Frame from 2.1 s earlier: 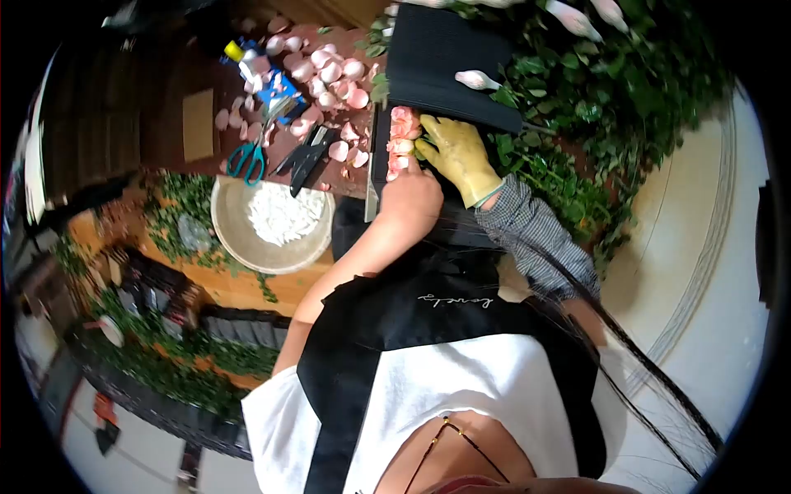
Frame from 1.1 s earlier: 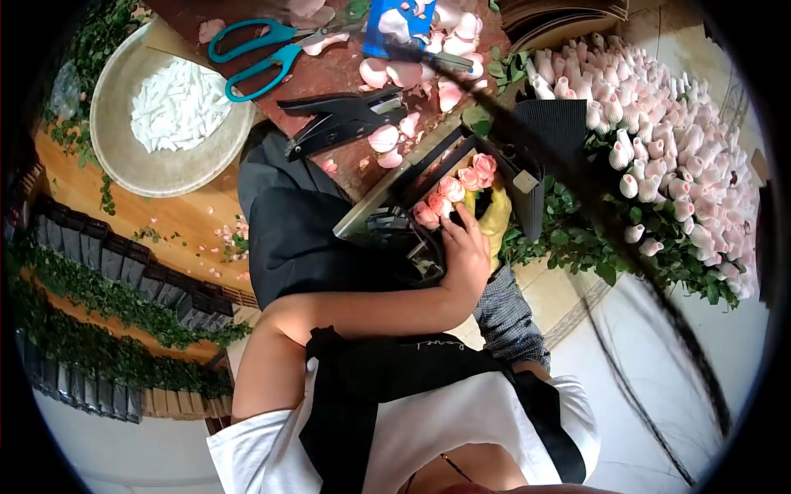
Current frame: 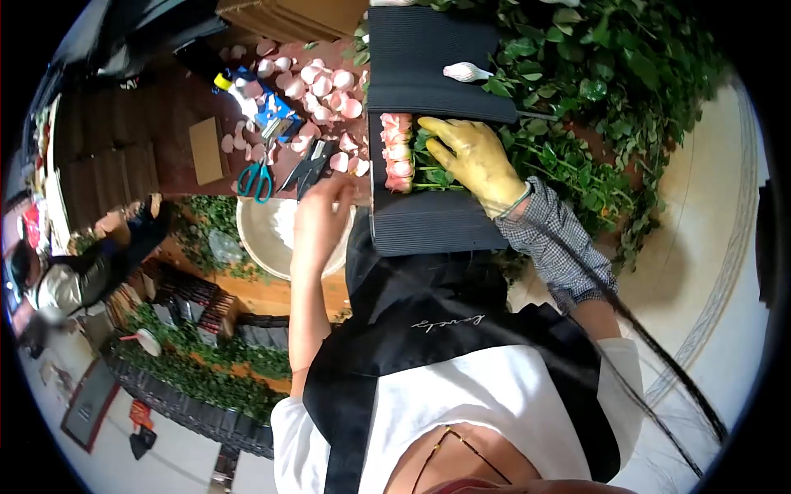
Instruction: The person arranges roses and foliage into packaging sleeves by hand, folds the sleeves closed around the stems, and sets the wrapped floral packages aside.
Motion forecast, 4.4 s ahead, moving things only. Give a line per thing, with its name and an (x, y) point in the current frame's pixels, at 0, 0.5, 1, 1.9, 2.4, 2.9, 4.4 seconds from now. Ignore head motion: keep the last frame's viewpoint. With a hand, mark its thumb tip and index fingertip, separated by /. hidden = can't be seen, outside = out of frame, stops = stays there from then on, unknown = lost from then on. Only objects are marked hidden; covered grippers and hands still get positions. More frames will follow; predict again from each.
black corrugated divider sheet: (426, 52) (426, 52) (429, 55) (417, 151) (425, 166) (420, 167) (414, 141)
small brown cardboard piece: (206, 149) (206, 149) (206, 149) (206, 149) (205, 143) (190, 157) (391, 148)
row of open pink roses: (398, 153) (399, 148) (396, 133) hidden hidden hidden hidden
left hand: (349, 189)/(348, 183) (400, 175)/(391, 154) (428, 173)/(416, 161) (325, 181)/(319, 177) (226, 153)/(195, 147) (211, 160)/(174, 162) (452, 216)/(467, 223)
right hand: (433, 145)/(427, 122) (450, 154)/(444, 123) (490, 100)/(478, 80) (435, 182)/(414, 142) (430, 185)/(407, 141) (431, 187)/(408, 144) (428, 167)/(411, 124)

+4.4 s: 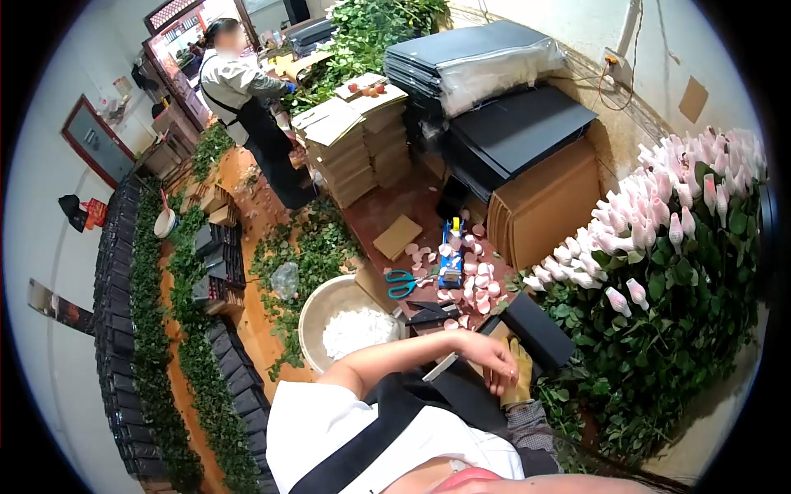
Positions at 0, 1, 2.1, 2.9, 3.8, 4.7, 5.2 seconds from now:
black corrugated divider sheet: (494, 352) (524, 376) (529, 380) (534, 377) (526, 378) stops
small brown cardboard piece: (498, 336) (510, 343) (502, 357) (507, 345) (506, 355) stops
pale rose with net sleeve: (649, 352) (649, 352) (649, 352) (649, 352) (649, 352) (609, 385) hidden
left hand: (515, 372)/(511, 388) (494, 364)/(490, 355) (645, 473)/outside (483, 366)/(478, 359) (495, 370)/(491, 358) stops
right hand: (491, 370)/(506, 339) (499, 359)/(504, 353) (514, 358)/(524, 344) (503, 364)/(510, 349) (662, 363)/(674, 352) (600, 387)/(602, 388) (675, 343)/(696, 330)

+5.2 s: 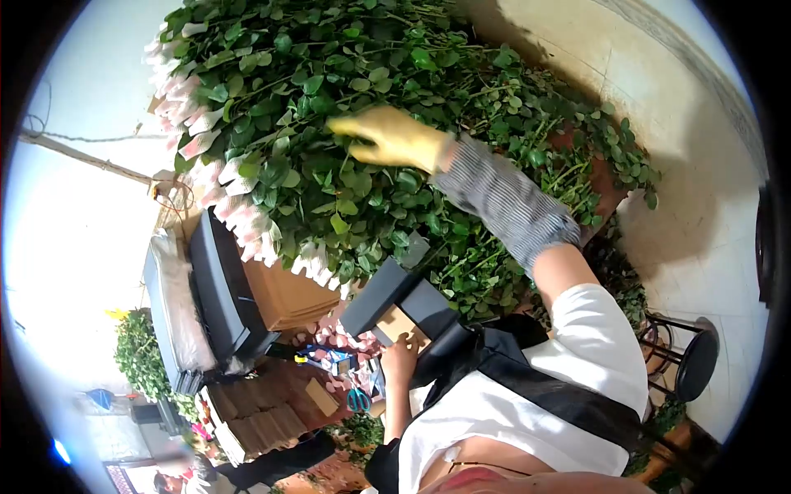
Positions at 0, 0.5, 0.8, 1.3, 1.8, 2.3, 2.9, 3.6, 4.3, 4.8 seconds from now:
pale rose with net sleeve: hidden (394, 177) (434, 208) hidden hidden hidden hidden hidden hidden hidden
white netted leafy rose: hidden hidden hidden hidden (356, 86) (469, 289) (469, 285) (481, 283) (470, 290) (472, 284)
left hand: (414, 337)/(406, 337) (416, 336)/(408, 334) (416, 337)/(406, 334) (417, 338)/(408, 336) (415, 338)/(406, 338) (413, 353)/(407, 334) (413, 349)/(411, 340) (409, 355)/(399, 332) (408, 351)/(403, 333) (406, 348)/(404, 333)
right hand: (349, 152)/(329, 124) (398, 171)/(397, 172) (442, 210)/(436, 202) (325, 104)/(309, 60) (429, 97)/(396, 74) (502, 279)/(480, 262) (472, 270)/(465, 272) (502, 280)/(491, 276) (388, 173)/(379, 147) (384, 144)/(374, 122)

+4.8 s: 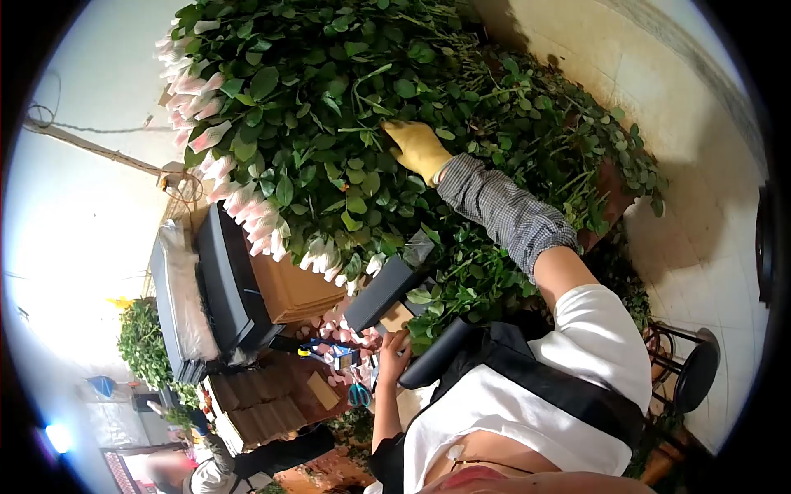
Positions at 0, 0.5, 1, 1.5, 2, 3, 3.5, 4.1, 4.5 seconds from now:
pink netted leafy rose: (315, 109) (310, 85) (350, 162) (344, 175) (407, 201) (444, 237) (442, 213) hidden hidden
right hand: (393, 143)/(384, 121) (320, 93)/(308, 84) (388, 158)/(363, 151) (370, 165)/(351, 159) (412, 198)/(410, 194) (444, 247)/(440, 237) (445, 194)/(440, 189) (462, 206)/(459, 198) (398, 71)/(390, 53)

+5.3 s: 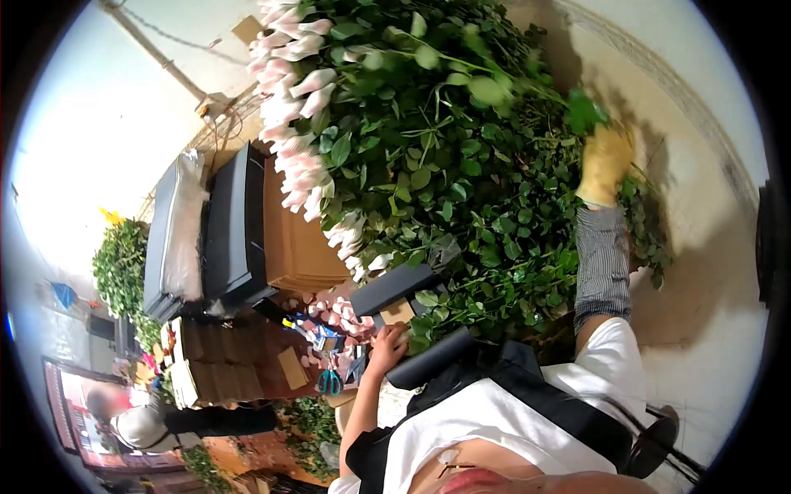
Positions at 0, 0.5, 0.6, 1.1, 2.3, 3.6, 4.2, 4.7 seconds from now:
long-stemmed white netted rose: (494, 77) (484, 301) (478, 297) (473, 300) (479, 291) (479, 300) (476, 302) (477, 290)
right hand: (596, 124)/(593, 113) (574, 261)/(568, 260) (571, 265)/(565, 266) (511, 277)/(510, 258) (422, 76)/(411, 59) outside (461, 18)/(469, 7) (488, 20)/(485, 9)

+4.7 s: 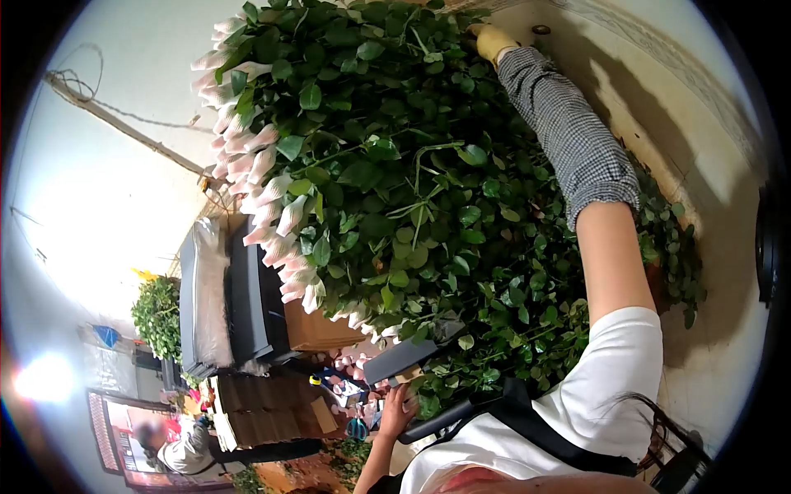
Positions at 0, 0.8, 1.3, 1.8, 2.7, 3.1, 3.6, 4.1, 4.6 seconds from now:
slender white netted rose: hidden hidden hidden hidden hidden hidden (381, 230) (400, 238) (369, 332)
right hand: (475, 37)/(469, 23) (461, 2)/outside (455, 35)/(457, 5) (467, 234)/(463, 215) (461, 197)/(457, 191) (440, 231)/(430, 208) (390, 232)/(371, 216) (404, 241)/(405, 243) (372, 342)/(380, 346)

